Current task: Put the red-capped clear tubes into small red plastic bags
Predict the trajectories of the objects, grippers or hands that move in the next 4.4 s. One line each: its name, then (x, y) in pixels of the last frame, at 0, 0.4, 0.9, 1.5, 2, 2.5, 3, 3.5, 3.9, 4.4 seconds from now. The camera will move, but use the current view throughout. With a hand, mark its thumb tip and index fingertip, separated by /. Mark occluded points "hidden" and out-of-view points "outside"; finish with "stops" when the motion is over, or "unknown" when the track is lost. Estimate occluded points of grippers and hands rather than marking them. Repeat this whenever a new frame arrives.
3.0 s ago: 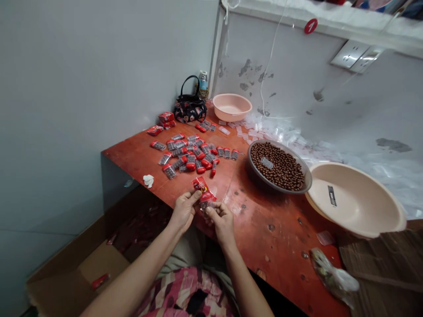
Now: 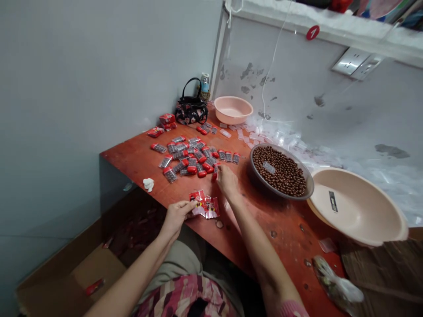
small red plastic bag: (197, 202) (188, 202) (199, 195) (204, 195) (206, 196) (211, 197) (203, 202) hidden hidden hidden
red-capped clear tube: (215, 173) (223, 175) (210, 214) (213, 211) (211, 208) (214, 207) (208, 211) hidden hidden hidden
left hand: (197, 203)/(197, 206) (189, 198)/(190, 201) (198, 197)/(199, 201) (204, 199)/(205, 202) (211, 205)/(214, 208) (214, 208)/(215, 215) (207, 214)/(210, 217) (212, 215)/(212, 201) (212, 209)/(215, 206) (212, 208)/(214, 205)
right hand: (218, 173)/(216, 169) (222, 180)/(220, 178) (210, 220)/(206, 223) (213, 217)/(208, 221) (212, 217)/(207, 221) (215, 214)/(212, 218) (211, 216)/(214, 217) (226, 211)/(224, 213) (223, 207)/(220, 208) (222, 210)/(220, 210)

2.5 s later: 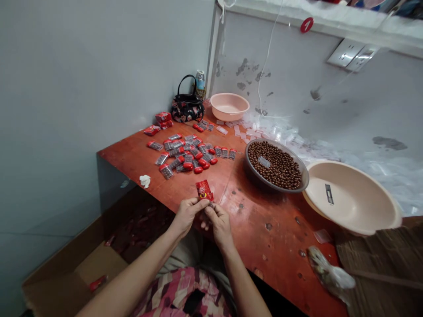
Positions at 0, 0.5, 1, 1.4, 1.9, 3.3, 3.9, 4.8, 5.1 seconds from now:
small red plastic bag: (204, 191) (197, 196) hidden hidden hidden hidden hidden hidden hidden
small red plastic bag: hidden hidden (208, 201) (208, 202) (207, 203) (184, 186) (190, 187) (200, 185) (201, 186)
red-capped clear tube: (232, 153) (232, 153) (232, 153) (232, 153) (232, 153) hidden (202, 201) (204, 198) (203, 197)
left hand: (207, 201)/(208, 208) (200, 207)/(203, 210) (207, 208)/(207, 195) (207, 203)/(211, 200) (207, 203)/(210, 199) (183, 184)/(183, 184) (191, 185)/(192, 187) (204, 195)/(205, 199) (205, 198)/(207, 203)
right hand: (209, 207)/(206, 211) (205, 209)/(208, 210) (220, 204)/(218, 206) (217, 201)/(215, 202) (216, 204)/(214, 204) unknown

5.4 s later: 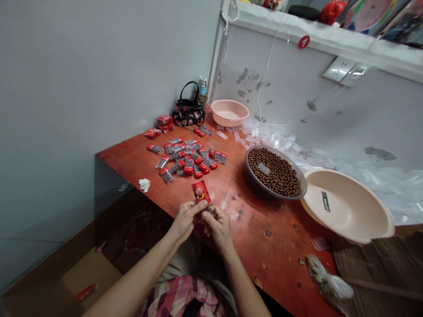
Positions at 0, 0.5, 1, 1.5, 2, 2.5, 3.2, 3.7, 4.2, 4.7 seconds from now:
small red plastic bag: (201, 193) (203, 193) (202, 195) (204, 198) (202, 199) (202, 199) (199, 205) (196, 204) (197, 210) hidden
red-capped clear tube: (204, 203) (206, 202) (207, 205) (206, 209) (205, 210) (207, 210) (203, 216) (201, 218) (200, 219) hidden
left hand: (205, 203)/(209, 206) (206, 208)/(208, 212) (205, 206)/(206, 214) (205, 209)/(210, 215) (205, 209)/(206, 216) (206, 212)/(206, 217) (204, 215)/(205, 221) (202, 214)/(206, 216) (202, 218)/(204, 225) (173, 227)/(176, 220)
right hand: (206, 213)/(206, 217) (208, 212)/(206, 216) (207, 215)/(207, 220) (206, 217)/(203, 226) (205, 219)/(204, 225) (207, 221)/(206, 221) (203, 223)/(202, 224) (206, 226)/(206, 227) (207, 221)/(208, 222) (214, 215)/(214, 217)

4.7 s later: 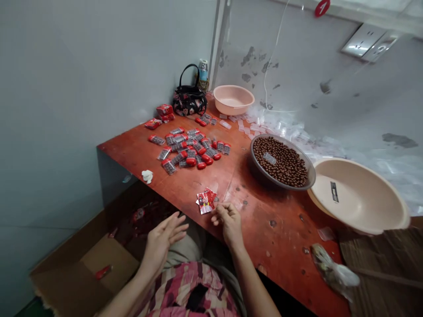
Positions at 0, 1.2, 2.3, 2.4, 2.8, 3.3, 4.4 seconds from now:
small red plastic bag: (204, 203) (206, 201) (186, 184) (186, 183) (194, 182) (206, 184) (211, 182)
red-capped clear tube: (227, 149) (227, 149) (225, 147) (226, 150) (211, 197) (213, 199) (214, 196)
left hand: (176, 217)/(180, 211) (204, 202)/(209, 195) (187, 184)/(187, 187) (186, 182)/(186, 184) (194, 180)/(194, 181) (207, 184)/(206, 187) (215, 191)/(216, 195)
right hand: (218, 206)/(218, 208) (213, 201)/(213, 196) (224, 150)/(226, 151) (225, 153)/(227, 154) (214, 204)/(212, 201) (216, 208)/(216, 203) (217, 204)/(215, 203)

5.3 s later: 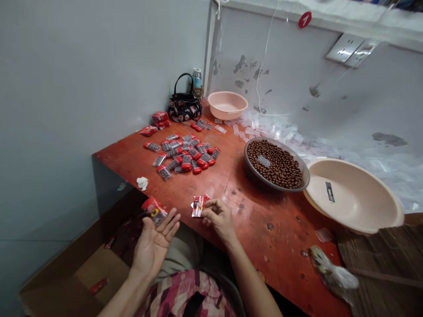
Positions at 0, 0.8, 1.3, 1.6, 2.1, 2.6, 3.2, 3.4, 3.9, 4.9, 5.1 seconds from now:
small red plastic bag: (198, 206) (202, 202) (198, 200) (190, 195) (180, 187) (190, 187) (194, 186) (198, 187) stops
red-capped clear tube: (215, 153) (215, 153) (215, 153) (215, 153) (221, 157) (204, 203) (205, 203) (202, 200) (203, 199) (200, 205) (202, 203)
left hand: (160, 216)/(172, 211) (200, 203)/(203, 198) (198, 199)/(200, 202) (193, 198)/(190, 206) (180, 187)/(181, 187) (192, 187)/(192, 188) (197, 193)/(199, 196) (199, 194)/(202, 198) (203, 199)/(205, 205) (199, 197)/(204, 201) (198, 195)/(205, 199)
right hand: (203, 210)/(207, 206) (209, 203)/(208, 200) (205, 196)/(207, 191) (211, 166)/(211, 166) (215, 160)/(218, 160) (202, 208)/(201, 208) (201, 209)/(201, 206) (201, 208)/(202, 210) (202, 208)/(203, 213) (216, 203)/(217, 194) (208, 211)/(206, 208)

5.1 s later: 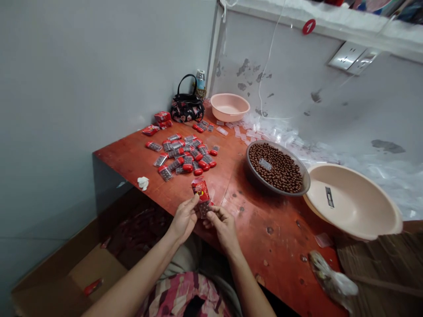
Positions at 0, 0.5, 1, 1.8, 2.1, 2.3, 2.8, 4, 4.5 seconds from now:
small red plastic bag: (200, 190) (202, 191) (178, 203) hidden hidden hidden hidden hidden hidden
red-capped clear tube: (204, 205) (205, 206) (186, 211) hidden hidden hidden hidden hidden hidden
small red plastic bag: hidden hidden hidden (206, 204) (205, 206) (207, 203) (198, 201) (191, 180) (188, 186)
bunch of red-capped clear tubes: (203, 127) (203, 127) (203, 127) (203, 127) (203, 127) (203, 127) (203, 127) (201, 136) (221, 193)
left hand: (201, 197)/(207, 201) (205, 201)/(209, 205) (182, 215)/(189, 214) (201, 209)/(205, 202) (201, 208)/(206, 204) (203, 210)/(209, 205) (199, 202)/(197, 207) (189, 180)/(190, 185) (186, 185)/(182, 193)
right hand: (210, 214)/(207, 210) (210, 213)/(210, 211) (198, 215)/(204, 209) (214, 207)/(212, 210) (211, 209)/(211, 206) (210, 206)/(211, 200) (214, 177)/(211, 177) (199, 139)/(199, 134) (222, 172)/(221, 167)

